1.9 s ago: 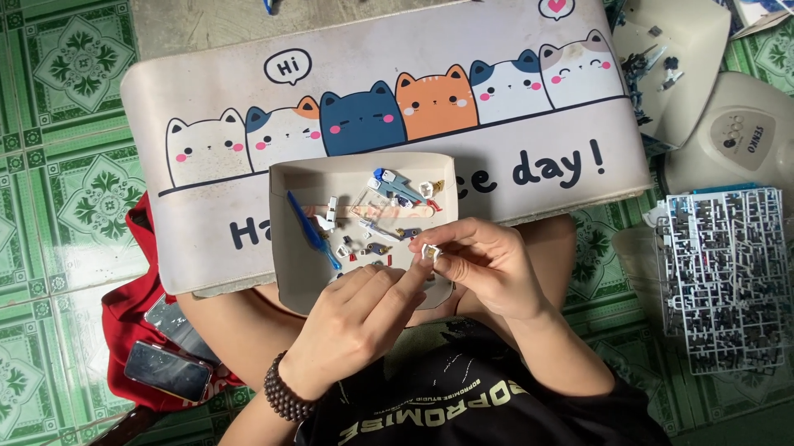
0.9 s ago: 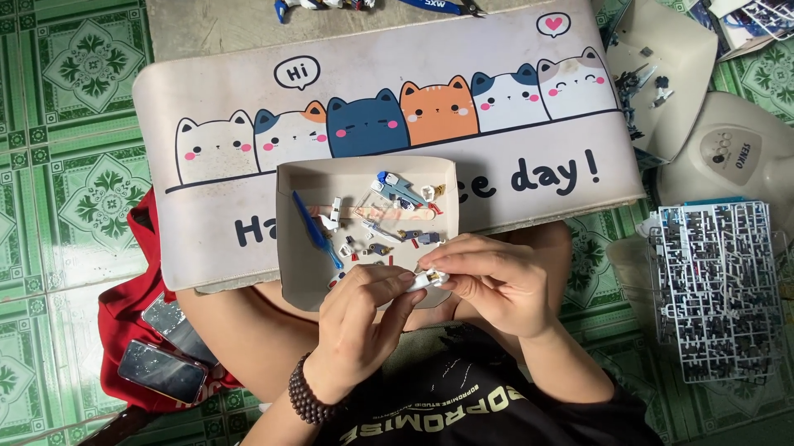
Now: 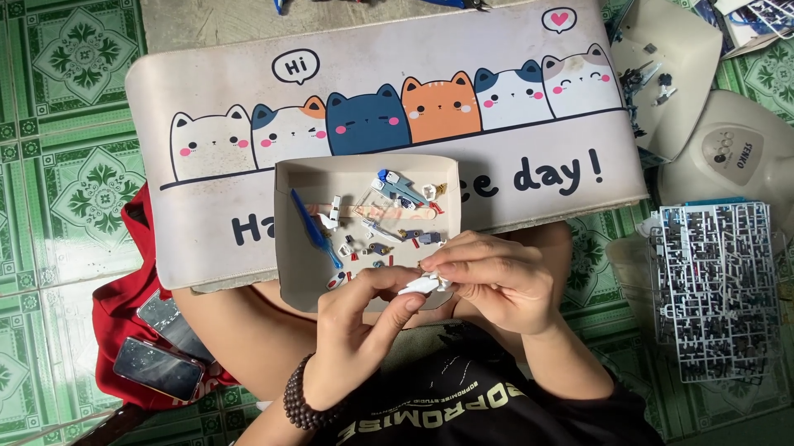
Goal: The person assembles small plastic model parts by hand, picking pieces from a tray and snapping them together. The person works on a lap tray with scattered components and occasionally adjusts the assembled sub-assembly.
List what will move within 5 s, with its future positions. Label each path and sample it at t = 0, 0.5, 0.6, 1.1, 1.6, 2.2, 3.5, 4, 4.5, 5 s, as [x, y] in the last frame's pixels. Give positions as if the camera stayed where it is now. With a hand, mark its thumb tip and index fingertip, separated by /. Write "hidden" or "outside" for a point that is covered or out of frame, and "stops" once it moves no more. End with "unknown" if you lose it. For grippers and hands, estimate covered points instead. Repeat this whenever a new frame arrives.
white tapered model armor piece: [418, 286] [415, 258] [416, 257] [416, 259] [408, 245] [410, 239] [417, 275] [420, 278] [422, 285] [431, 294]
small white, blue and gold model part: [439, 281] [428, 252] [429, 252] [428, 254] [424, 239] [423, 235] [441, 274] [444, 278] [448, 284] [452, 270]
left hand: [421, 303]/[414, 281] [412, 271]/[404, 259] [410, 270]/[405, 257] [409, 272]/[406, 259] [401, 258]/[398, 251] [405, 246]/[405, 244] [426, 290]/[408, 270] [420, 290]/[409, 274] [428, 300]/[411, 285] [436, 313]/[450, 274]
right hand: [445, 285]/[445, 275] [432, 269]/[430, 247] [433, 268]/[430, 246] [430, 267]/[428, 248] [430, 258]/[426, 232] [418, 250]/[421, 233] [446, 283]/[441, 262] [439, 280]/[427, 260] [442, 284]/[439, 274] [456, 274]/[441, 272]

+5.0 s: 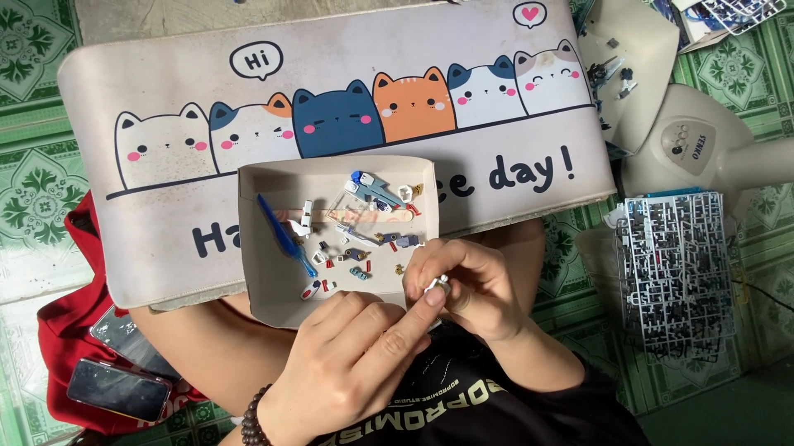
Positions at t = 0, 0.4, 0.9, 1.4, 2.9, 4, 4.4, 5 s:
white tapered model armor piece: [417, 312] [426, 320] [427, 299] [429, 299] [412, 323] [393, 305] [406, 302] [408, 297]
small white, blue and gold model part: [438, 285] [433, 277] [431, 263] [430, 264] [427, 275] [425, 281] [422, 288] [423, 292]
left hand: [422, 331]/[438, 292] [421, 334]/[431, 285] [415, 308]/[429, 272] [418, 304]/[428, 274] [397, 328]/[422, 284] [399, 318]/[389, 298] [409, 318]/[390, 306] [403, 307]/[394, 302]
right hand: [442, 289]/[427, 287] [437, 285]/[425, 285] [438, 270]/[422, 270] [434, 269]/[418, 270] [431, 280]/[414, 268] [431, 280]/[415, 274] [424, 292]/[411, 280] [423, 299]/[412, 285]

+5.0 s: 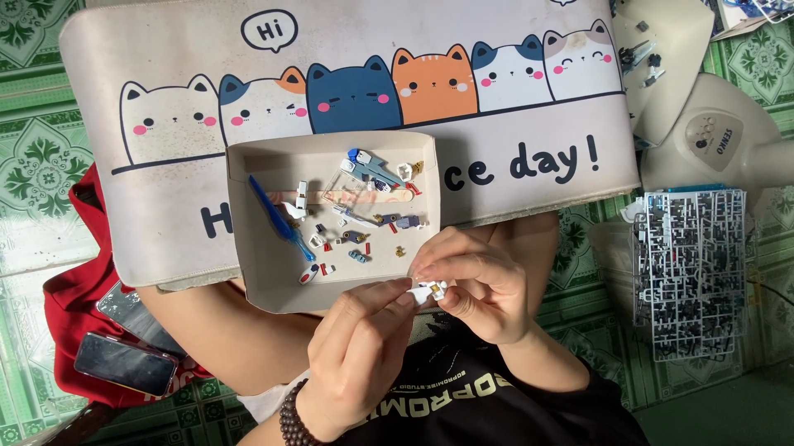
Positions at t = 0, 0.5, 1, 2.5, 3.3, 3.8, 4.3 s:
white tapered model armor piece: [419, 294] [421, 302] [419, 297] [419, 278] stops
small white, blue and gold model part: [435, 290] [439, 302] [431, 289] [422, 258] stops
left hand: [413, 304]/[405, 300] [411, 311]/[402, 318] [414, 309]/[398, 315] [411, 305]/[404, 288] [411, 295]/[400, 274] [412, 296]/[403, 274] [406, 295]/[407, 272]
right hand: [436, 297]/[424, 281] [430, 303]/[421, 292] [429, 293]/[418, 280] [438, 264]/[425, 254] [436, 267]/[423, 251] stops

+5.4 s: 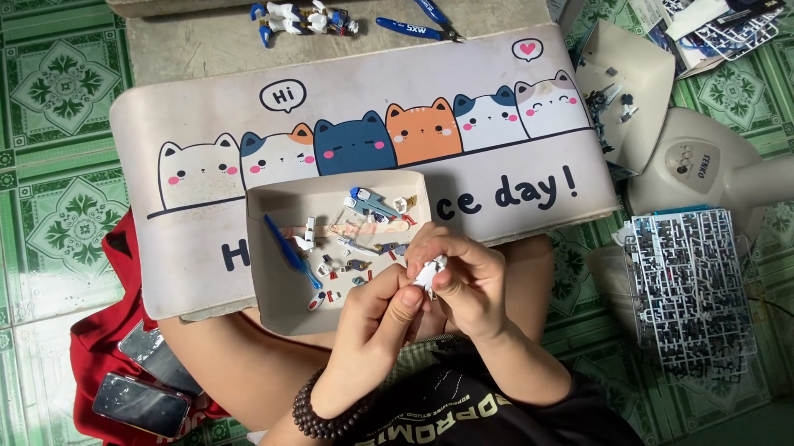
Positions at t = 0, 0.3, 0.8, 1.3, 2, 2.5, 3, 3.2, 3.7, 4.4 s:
white tapered model armor piece: [426, 278] [429, 287] [427, 294] [433, 292] [390, 253] [404, 230] [428, 227] [428, 227] [422, 227] [407, 237]
small white, blue and gold model part: [438, 264] [443, 276] [442, 287] [445, 278] [403, 233] [418, 212] [440, 174] [443, 184] [455, 207] [437, 231]
beige paper tray of model parts: [340, 251] [340, 251] [340, 251] [334, 251] [271, 240] [315, 231] [371, 208] stops
left hand: [418, 291]/[419, 311] [425, 300]/[426, 317] [424, 303]/[429, 318] [425, 303]/[426, 326] [377, 265]/[380, 256] [413, 284]/[396, 254] [386, 230]/[386, 221] [393, 224]/[407, 208] [421, 245]/[413, 228] [406, 254]/[407, 222]
right hand: [431, 278]/[417, 264] [443, 287]/[419, 280] [446, 296]/[420, 280] [452, 288]/[425, 271] [407, 235]/[388, 234] [420, 211]/[405, 211] [439, 175]/[434, 168] [448, 184]/[436, 172] [467, 196]/[440, 189] [452, 224]/[422, 219]

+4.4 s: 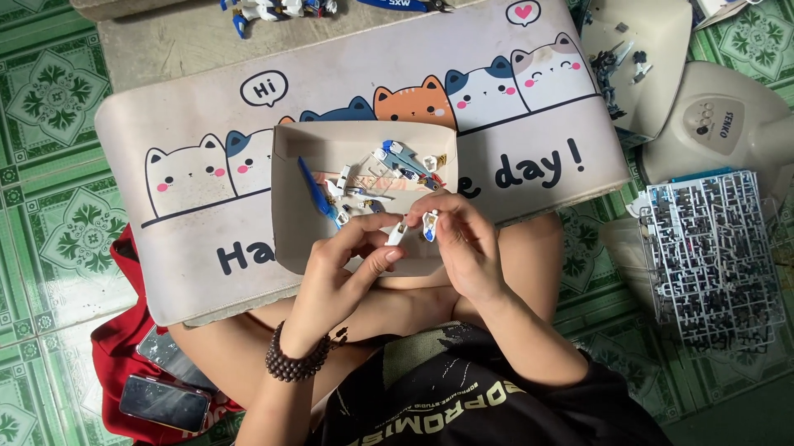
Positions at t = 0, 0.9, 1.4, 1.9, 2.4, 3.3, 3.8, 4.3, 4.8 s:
white tapered model armor piece: [397, 234] [394, 245] [389, 242] [390, 251] [394, 253] [381, 257] [379, 257] [383, 260] [388, 259]
small white, blue and gold model part: [429, 225] [420, 242] [411, 238] [406, 237] [407, 241] [398, 247] [399, 253] stops
left hand: [397, 251]/[398, 217] [394, 256]/[395, 246] [392, 255]/[391, 239] [403, 265]/[392, 246] [401, 260]/[383, 256] [385, 267]/[380, 260] stops
right hand: [443, 217]/[414, 212] [429, 240]/[405, 235] [414, 240]/[400, 229] [411, 238]/[395, 230] [411, 244]/[395, 231] [399, 251]/[385, 234] [395, 256]/[384, 242] [397, 257]/[383, 245] [401, 262]/[390, 244]

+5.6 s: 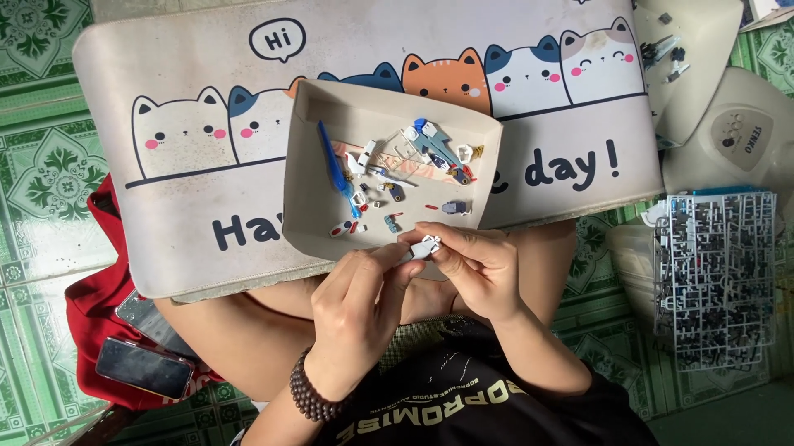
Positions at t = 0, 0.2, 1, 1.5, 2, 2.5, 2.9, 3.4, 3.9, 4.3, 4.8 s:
white tapered model armor piece: [421, 250] [420, 251] [417, 235] [413, 226] [411, 226] [412, 225] [403, 236] [399, 240] [404, 256] [400, 255] [387, 251]
small white, blue and gold model part: [432, 242] [434, 241] [435, 235] [433, 229] [430, 227] [427, 227] [418, 227] [417, 230] [421, 234] [423, 236] [427, 240]
left hand: [417, 263]/[403, 250] [420, 274]/[407, 239] [394, 252]/[398, 224] [400, 232]/[397, 222] [402, 231]/[391, 223] [398, 234]/[393, 222] [389, 249]/[394, 231] [385, 250]/[390, 240] [393, 262]/[395, 260] [395, 266]/[397, 255] [388, 261]/[391, 243]
right hand: [429, 256]/[418, 229] [433, 256]/[426, 228] [442, 230]/[423, 221] [438, 214]/[428, 207] [441, 212]/[432, 208] [433, 213]/[425, 209] [430, 230]/[409, 217] [414, 241]/[408, 225] [412, 257]/[414, 257] [411, 256]/[414, 253] [414, 262]/[409, 232]

